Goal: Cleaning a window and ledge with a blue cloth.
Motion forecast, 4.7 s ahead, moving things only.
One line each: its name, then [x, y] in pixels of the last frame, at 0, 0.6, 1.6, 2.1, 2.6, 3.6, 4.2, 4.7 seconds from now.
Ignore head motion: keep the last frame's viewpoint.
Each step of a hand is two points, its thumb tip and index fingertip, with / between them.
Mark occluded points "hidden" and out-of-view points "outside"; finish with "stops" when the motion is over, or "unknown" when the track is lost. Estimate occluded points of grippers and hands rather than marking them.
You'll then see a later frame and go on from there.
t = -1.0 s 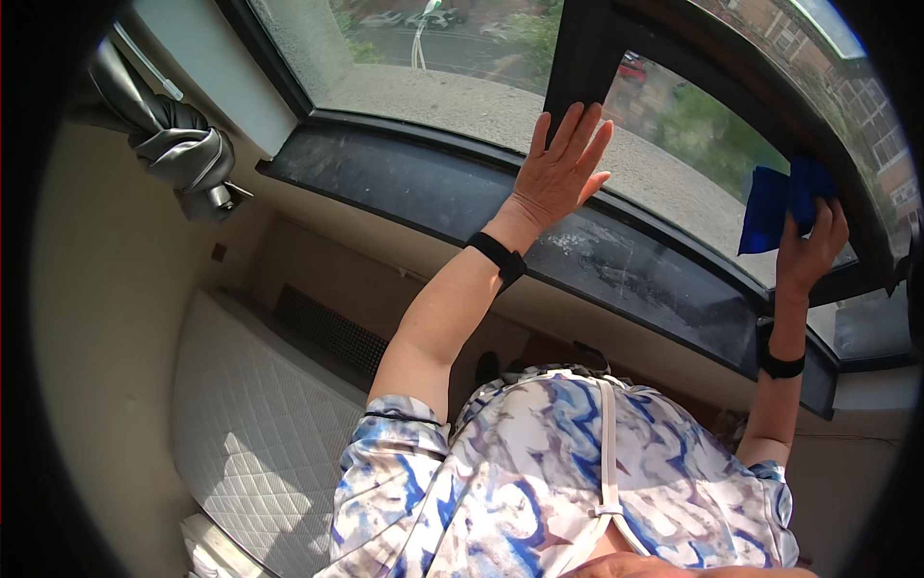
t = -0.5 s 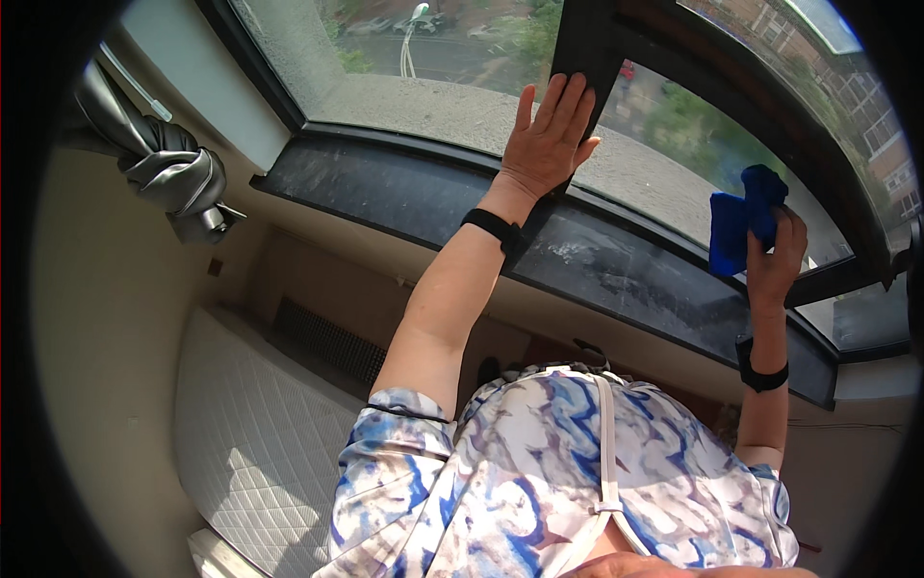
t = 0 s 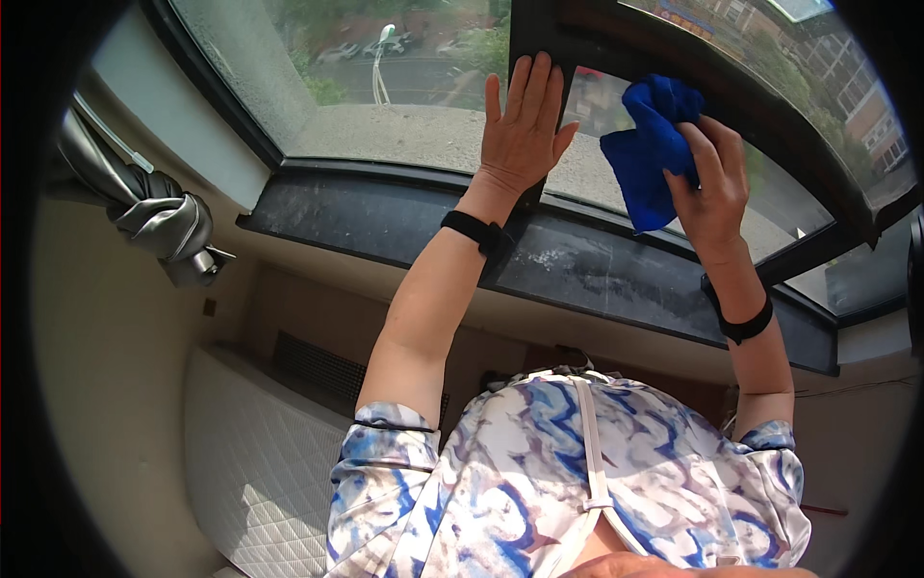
blue cloth: [650, 144] [635, 154] [593, 194] [666, 163] [741, 217] [665, 224] [625, 228] [624, 230]
left hand: [574, 128]/[556, 77] [572, 110]/[562, 63] [579, 124]/[562, 68] [579, 120]/[560, 69] [574, 120]/[556, 70] [580, 138]/[557, 81] [607, 250]/[598, 200] unknown
right hand: [671, 158]/[679, 122] [656, 175]/[652, 138] [610, 194]/[603, 179] [674, 174]/[681, 145] [750, 216]/[766, 200] [664, 253]/[666, 234] [642, 262]/[631, 233] [645, 256]/[631, 217]

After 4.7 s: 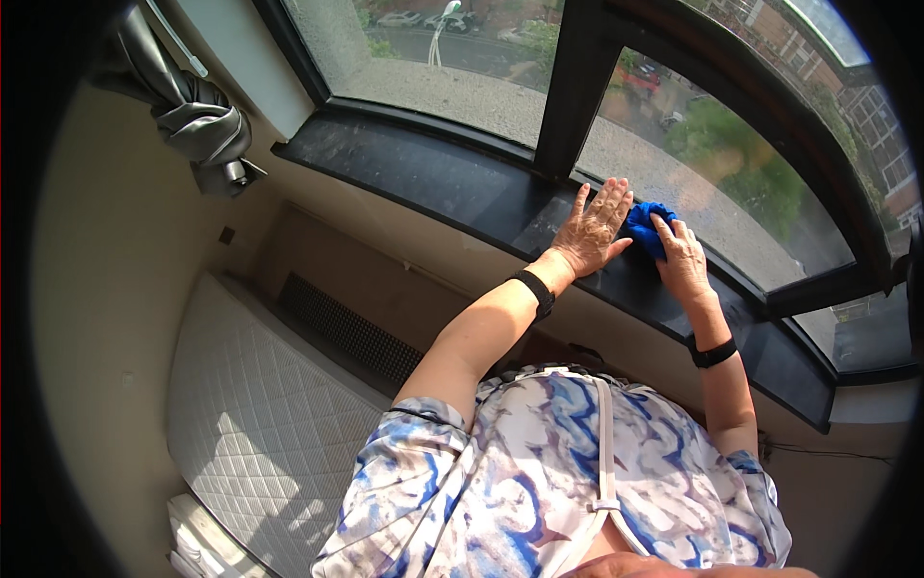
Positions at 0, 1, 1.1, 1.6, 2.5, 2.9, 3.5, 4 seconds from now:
blue cloth: [648, 227] [663, 245] [658, 246] [665, 275] [720, 304] [736, 305] [742, 287] [811, 296]
right hand: [664, 258]/[658, 216] [667, 275]/[670, 245] [664, 275]/[666, 237] [667, 293]/[669, 263] [724, 293]/[737, 280] [745, 290]/[758, 279] [752, 278]/[767, 268] [821, 289]/[835, 292]

